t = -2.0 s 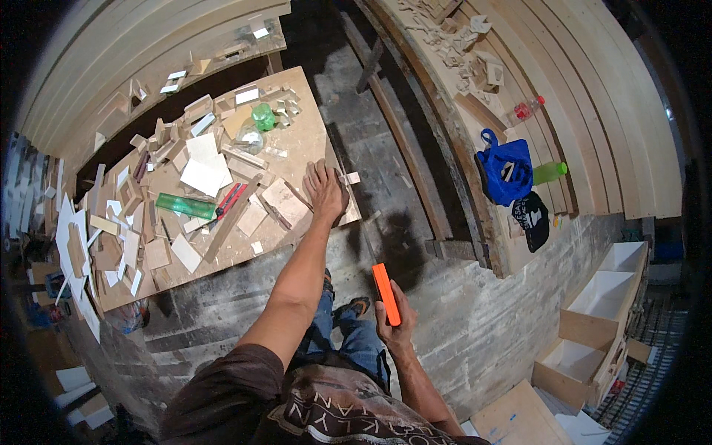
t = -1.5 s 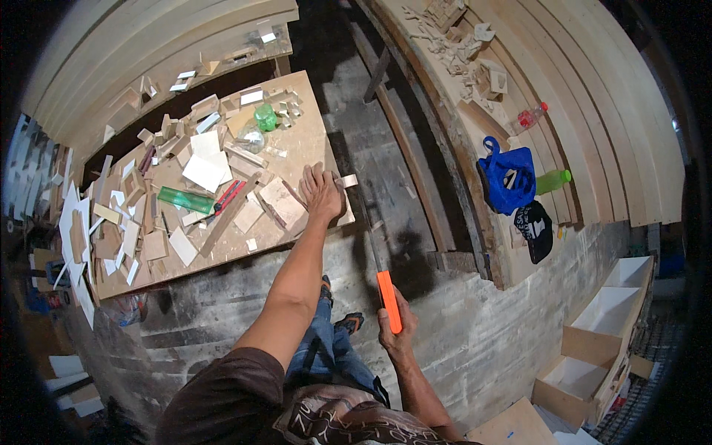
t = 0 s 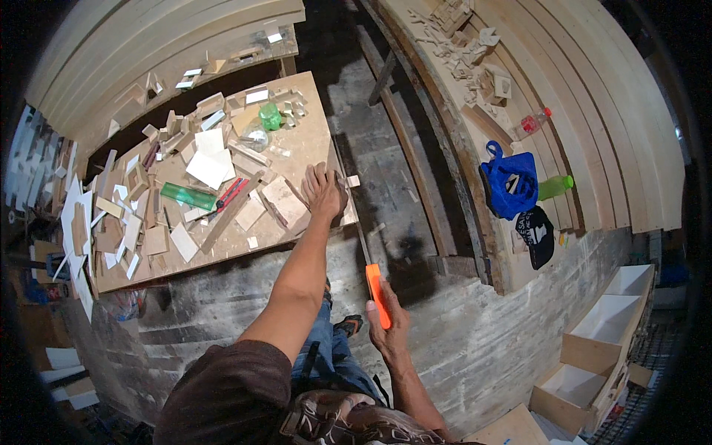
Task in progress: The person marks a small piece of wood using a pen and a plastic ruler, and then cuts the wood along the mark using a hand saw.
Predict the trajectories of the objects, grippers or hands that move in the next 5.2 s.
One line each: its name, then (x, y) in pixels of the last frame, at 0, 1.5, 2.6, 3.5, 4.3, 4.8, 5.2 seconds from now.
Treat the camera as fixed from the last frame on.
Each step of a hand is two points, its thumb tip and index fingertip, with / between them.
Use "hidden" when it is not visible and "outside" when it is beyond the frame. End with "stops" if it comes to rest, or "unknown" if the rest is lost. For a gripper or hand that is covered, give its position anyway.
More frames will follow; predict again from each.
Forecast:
hand saw with orange handle: (368, 256) (354, 190) (370, 225) (352, 171) (350, 170) (355, 183) (347, 169)
right hand: (370, 309)/(382, 285) (350, 228)/(371, 197) (368, 274)/(388, 242) (348, 185)/(362, 177) (346, 181)/(358, 170) (357, 194)/(373, 183) (343, 172)/(357, 171)

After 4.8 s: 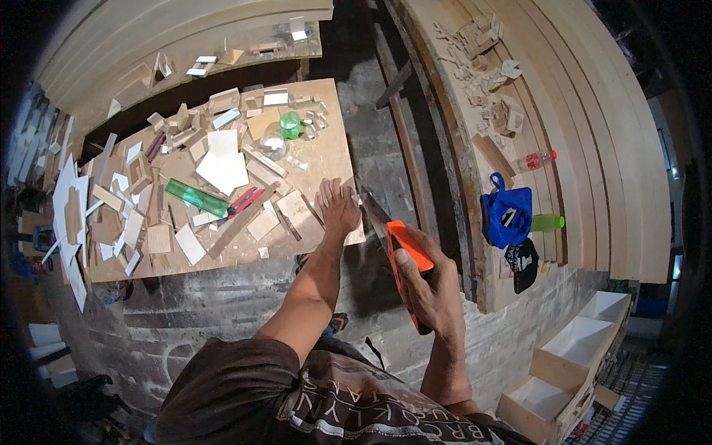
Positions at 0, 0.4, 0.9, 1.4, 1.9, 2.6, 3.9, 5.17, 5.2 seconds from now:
hand saw with orange handle: (393, 231) (381, 210) (384, 202) (387, 217) (395, 278) (384, 250) (422, 332) (381, 286) (380, 287)
small short wood block: (357, 198) (363, 199) (362, 198) (366, 198) (359, 197) (359, 198) (334, 225) (314, 174) (314, 174)
left hand: (356, 200)/(349, 190) (359, 201)/(351, 189) (358, 201)/(351, 188) (360, 201)/(351, 188) (350, 199)/(346, 187) (356, 202)/(352, 189) (334, 236)/(335, 225) (292, 186)/(298, 176) (281, 193)/(286, 183)
right hand: (397, 246)/(406, 230) (380, 215)/(387, 209) (383, 200)/(386, 201) (384, 235)/(394, 220) (389, 332)/(411, 303) (376, 263)/(389, 248) (442, 361)/(448, 346) (378, 314)/(401, 300) (380, 315)/(403, 301)

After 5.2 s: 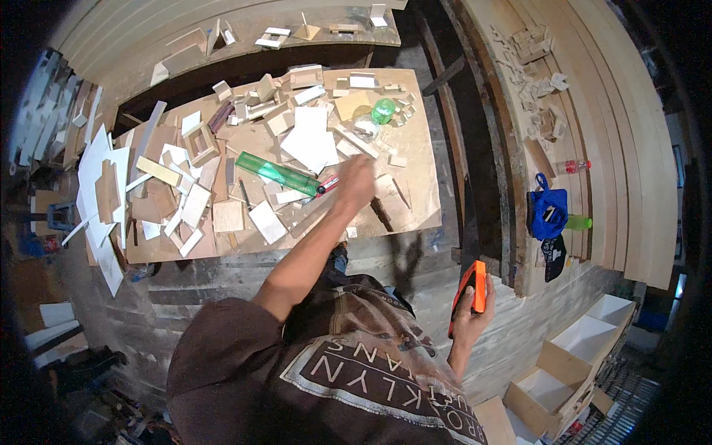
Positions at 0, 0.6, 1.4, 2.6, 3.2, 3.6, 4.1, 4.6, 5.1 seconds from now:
hand saw with orange handle: (471, 265) (478, 272) (515, 349) (525, 235) (525, 218) (527, 209) (521, 194) (299, 187) (283, 190)
white-faced wood strip: (290, 196) (296, 206) (378, 254) (398, 194) (400, 184) (382, 165) (380, 178) (247, 261) (302, 222)
left hand: (367, 175)/(371, 166) (289, 213)/(289, 202) (382, 265)/(363, 222) (387, 189)/(379, 182) (389, 182)/(380, 173) (378, 165)/(363, 155) (368, 175)/(357, 167) (243, 265)/(228, 266) (299, 225)/(285, 222)
right hand: (472, 289)/(487, 277) (485, 278)/(499, 265) (496, 331)/(508, 318) (490, 262)/(501, 247) (495, 250)/(504, 235) (489, 233)/(496, 217) (469, 247)/(474, 222) (346, 241)/(331, 240) (351, 208)/(340, 202)

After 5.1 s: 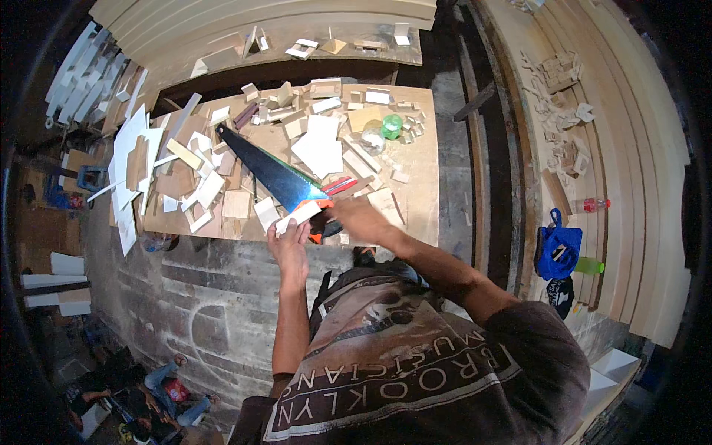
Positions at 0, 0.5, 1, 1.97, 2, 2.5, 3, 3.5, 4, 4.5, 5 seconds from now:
small short wood block: (400, 177) (411, 185) (418, 183) (428, 183) (428, 184) (429, 186) (432, 190) (437, 185) (404, 178) stops
white-faced wood strip: (297, 217) (354, 194) (399, 188) (412, 187) (412, 187) (414, 190) (414, 194) (410, 196) (353, 214) (315, 231) (288, 233)
left hand: (294, 219)/(284, 215) (353, 199)/(348, 194) (400, 197)/(397, 183) (415, 199)/(414, 182) (415, 199)/(415, 182) (418, 202)/(417, 184) (419, 207)/(419, 188) (412, 206)/(412, 190) (351, 220)/(352, 208) (316, 232)/(294, 221) (277, 243)/(272, 236)
right hand: (351, 216)/(342, 208) (402, 189)/(408, 187) (412, 193)/(417, 172) (423, 191)/(427, 172) (423, 190)/(428, 172) (426, 191)/(429, 175) (427, 195)/(431, 178) (435, 189)/(437, 177) (407, 178)/(405, 169) (345, 223)/(338, 215) (334, 224)/(323, 213)

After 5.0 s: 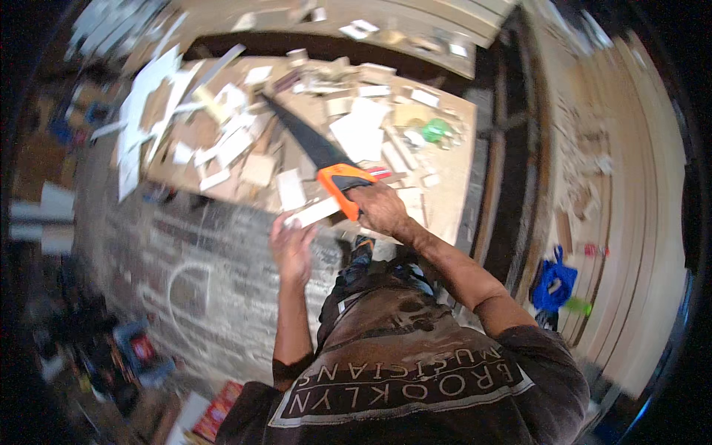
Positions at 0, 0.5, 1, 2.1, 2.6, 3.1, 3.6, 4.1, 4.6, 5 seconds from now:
hand saw with orange handle: (320, 154) (535, 239) (491, 310) (453, 286) (447, 287) (445, 294) (445, 305) (450, 281) (449, 295) (449, 295)
white-faced wood strip: (313, 212) (441, 228) (453, 209) (454, 216) stops
left hand: (300, 221)/(294, 212) (428, 229)/(432, 221) (444, 212)/(449, 206) (443, 217)/(443, 203) stops
right hand: (361, 212)/(352, 199) (516, 320)/(524, 296) (465, 352)/(475, 343) (436, 316)/(447, 303) (428, 318)/(441, 304) (425, 326)/(439, 313) (424, 331)/(440, 318) (433, 316)/(440, 303) (431, 326)/(439, 313) (432, 326)/(439, 314)

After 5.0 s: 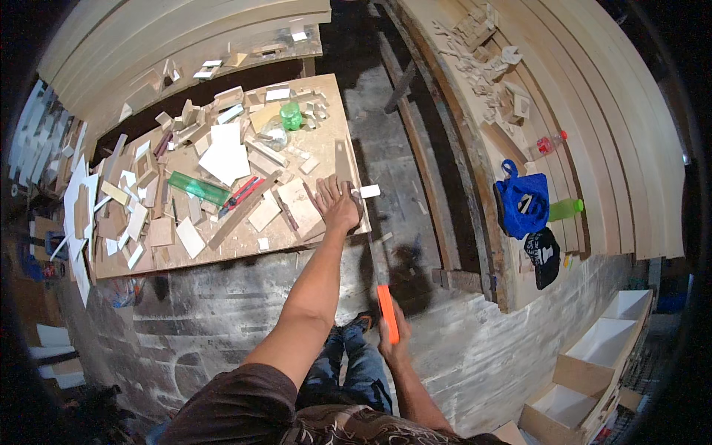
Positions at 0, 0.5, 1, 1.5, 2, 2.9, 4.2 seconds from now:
hand saw with orange handle: (379, 274) (384, 290) (382, 291) (385, 289) (388, 286) (390, 296) (393, 234)
right hand: (386, 318)/(390, 299) (388, 329)/(396, 309) (384, 336)/(394, 315) (384, 338)/(400, 315) (389, 335)/(400, 314) (390, 347)/(400, 325) (393, 284)/(411, 251)

